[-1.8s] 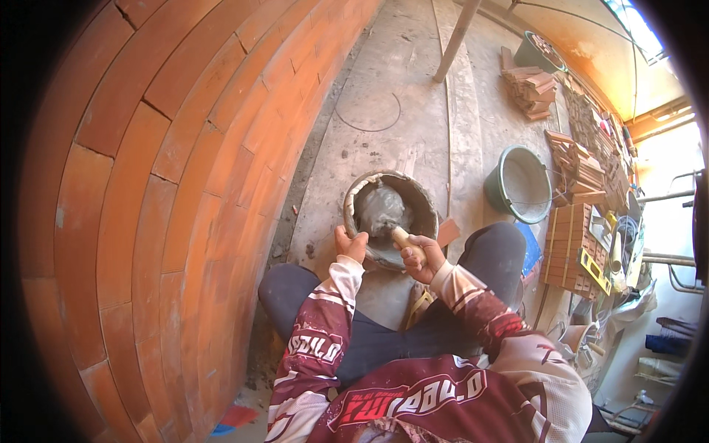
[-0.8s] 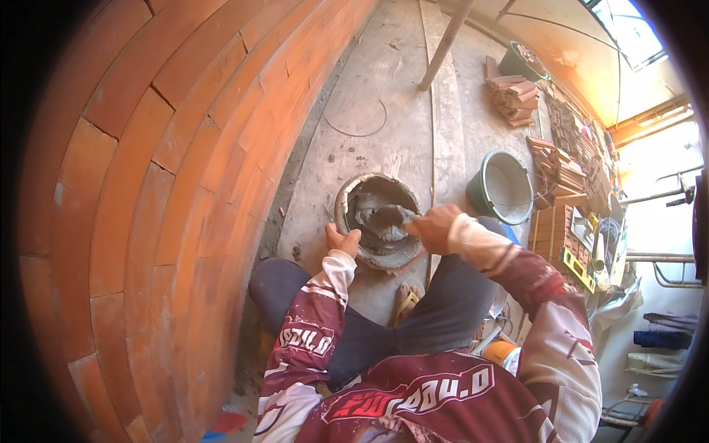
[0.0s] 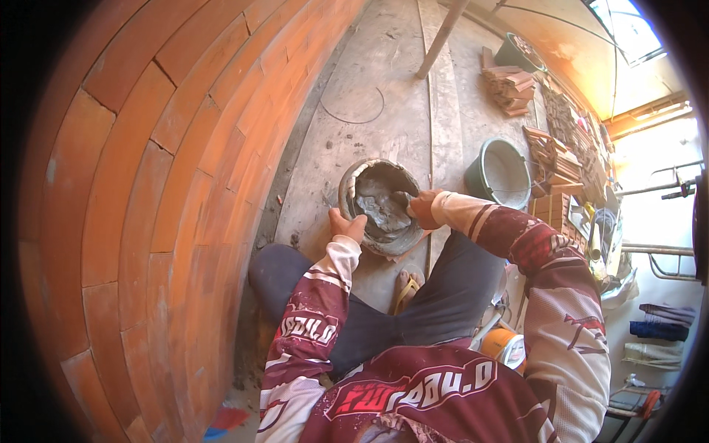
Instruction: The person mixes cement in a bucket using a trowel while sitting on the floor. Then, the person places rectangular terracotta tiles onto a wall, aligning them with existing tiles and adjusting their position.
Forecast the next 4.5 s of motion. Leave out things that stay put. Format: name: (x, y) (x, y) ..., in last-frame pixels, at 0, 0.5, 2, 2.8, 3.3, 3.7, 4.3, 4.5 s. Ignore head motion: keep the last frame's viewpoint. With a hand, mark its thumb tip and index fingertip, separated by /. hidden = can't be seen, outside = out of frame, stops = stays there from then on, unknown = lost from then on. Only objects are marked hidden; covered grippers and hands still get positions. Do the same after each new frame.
mortar bucket: (380, 206) (377, 206) (376, 201) (363, 197) (365, 170) stops
wooden-handled trowel: (403, 202) (390, 229) (396, 199) (413, 187) (413, 187) (413, 187) hidden hidden
rectangular terracotta tile: (433, 213) (433, 213) (433, 213) (433, 213) (456, 197) (501, 135) hidden hidden
left hand: (361, 217)/(342, 211) (350, 218)/(337, 212) (339, 208)/(333, 206) (320, 212)/(308, 215) (324, 247)/(296, 228) (313, 312)/(300, 301) unknown
right hand: (426, 217)/(423, 216) (396, 232)/(402, 242) (413, 210)/(407, 207) (387, 238)/(413, 246) (392, 206)/(410, 202) (417, 186)/(418, 168) outside unknown

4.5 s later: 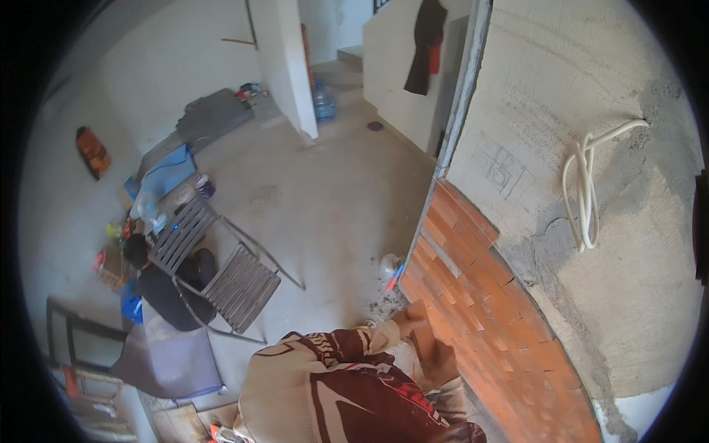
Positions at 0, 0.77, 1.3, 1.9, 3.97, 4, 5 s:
rectangular terracotta tile: (421, 336) (393, 227) (416, 262) (484, 283) (527, 270) (527, 270) (531, 274)
thin white guide string: hidden (463, 221) (466, 219) (505, 265) stops
left hand: (424, 319)/(418, 313) (374, 240)/(378, 240) (381, 259)/(388, 258) (439, 278)/(447, 279) (479, 251)/(479, 252) (479, 251)/(479, 252) (482, 241)/(493, 233)
right hand: (423, 357)/(440, 336) (470, 259)/(488, 255) (463, 270)/(476, 262) (476, 328)/(474, 323) (530, 313)/(533, 315) stops

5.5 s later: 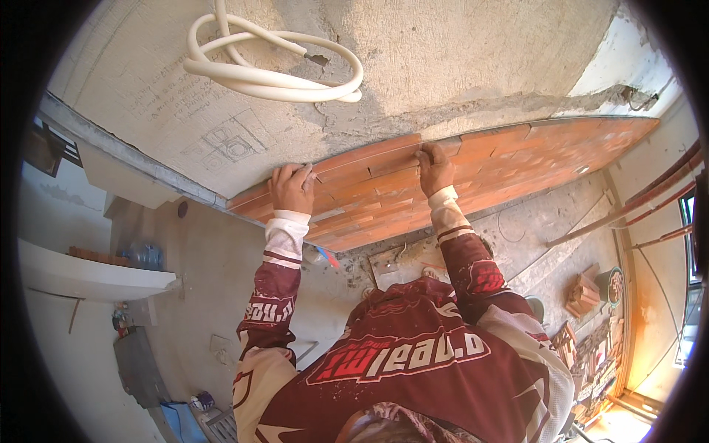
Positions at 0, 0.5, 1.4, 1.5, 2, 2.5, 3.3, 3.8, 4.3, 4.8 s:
rectangular terracotta tile: (367, 156) (369, 156) (371, 152) (370, 151) (365, 153) (355, 163) (439, 235) (469, 294) (461, 295) (469, 293)
left hand: (312, 176)/(310, 165) (310, 175)/(310, 166) (309, 177)/(310, 167) (310, 177)/(310, 167) (308, 177)/(309, 168) (312, 178)/(310, 173) (313, 188)/(311, 177) (352, 304)/(355, 293) (309, 343)/(303, 340) (307, 356)/(305, 350)
right hand: (419, 151)/(423, 149) (420, 154)/(424, 149) (419, 154)/(423, 149) (419, 154)/(423, 148) (413, 156)/(420, 151) (420, 157)/(421, 150) (459, 244)/(464, 243) (471, 305)/(476, 305) (463, 308)/(466, 311) (475, 304)/(475, 305)

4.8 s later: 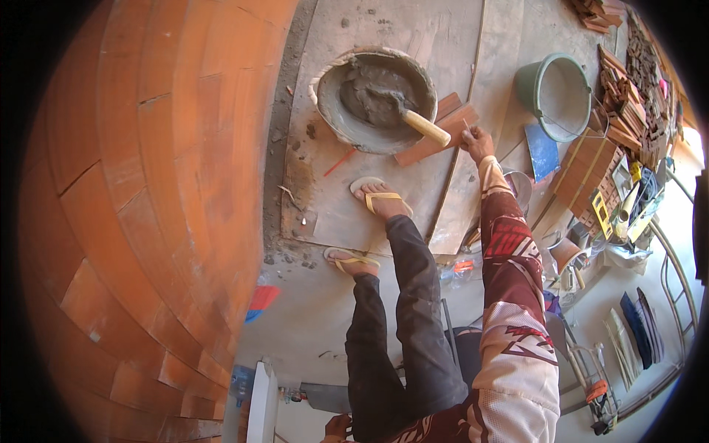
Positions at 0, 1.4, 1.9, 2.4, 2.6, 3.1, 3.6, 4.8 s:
rectangular terracotta tile: (439, 135) hidden hidden (420, 193) stops
left hand: (355, 425)/(350, 414) (291, 434)/(295, 426) outside outside outside outside outside outside
right hand: (463, 131)/(464, 129) (289, 349)/(293, 334) outside outside outside outside outside outside

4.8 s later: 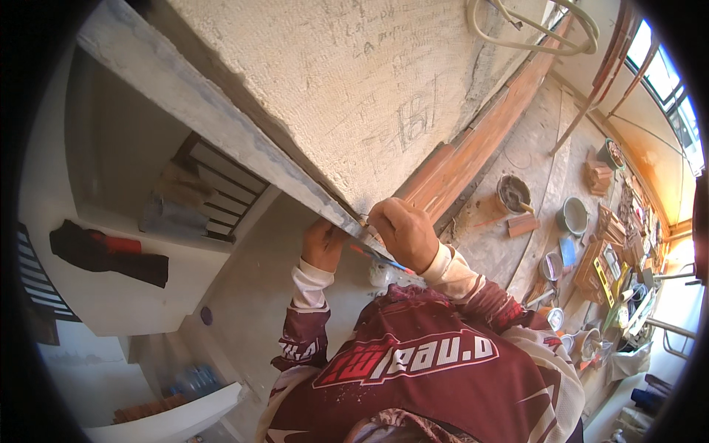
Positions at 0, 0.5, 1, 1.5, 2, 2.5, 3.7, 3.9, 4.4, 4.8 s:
thin white guide string: (363, 218) (360, 224) (352, 226) (364, 243) (360, 240) (368, 253) (357, 248) (367, 237) (367, 230) (357, 226)
left hand: (343, 223)/(351, 219) (332, 220)/(335, 215) (334, 228)/(332, 215) (321, 228)/(326, 226) (313, 235)/(315, 236) (329, 261)/(333, 261) (308, 240)/(308, 234) (306, 229)/(304, 221) (317, 210)/(318, 197) (321, 210)/(323, 199)
right hand: (378, 219)/(378, 214) (377, 227)/(376, 224) (373, 234)/(365, 221) (409, 213)/(408, 210) (406, 199)/(404, 212) (406, 204)/(406, 216) (406, 211)/(407, 213) (402, 214)/(405, 215) (389, 216)/(390, 216) (380, 218)/(379, 215)

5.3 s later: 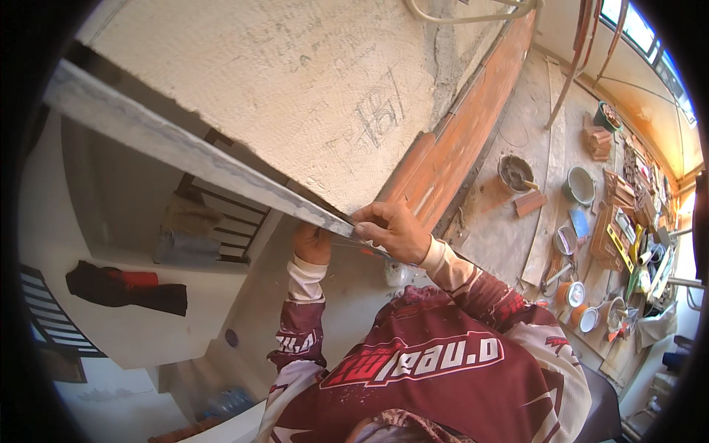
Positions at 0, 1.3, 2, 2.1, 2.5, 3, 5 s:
thin white guide string: (353, 228) (365, 236) (366, 239) (370, 239) (370, 243) (371, 242) (379, 220)
left hand: (326, 220)/(332, 211) (333, 225)/(334, 225) (333, 230)/(332, 223) (335, 228)/(332, 221) (321, 230)/(317, 222) (368, 245)/(379, 240) (404, 220)/(418, 217)
right hand: (361, 226)/(357, 221) (378, 235)/(372, 231) (379, 240)/(375, 236) (385, 243)/(381, 239) (386, 252)/(379, 246) (384, 255)/(378, 250) (382, 210)/(381, 212)

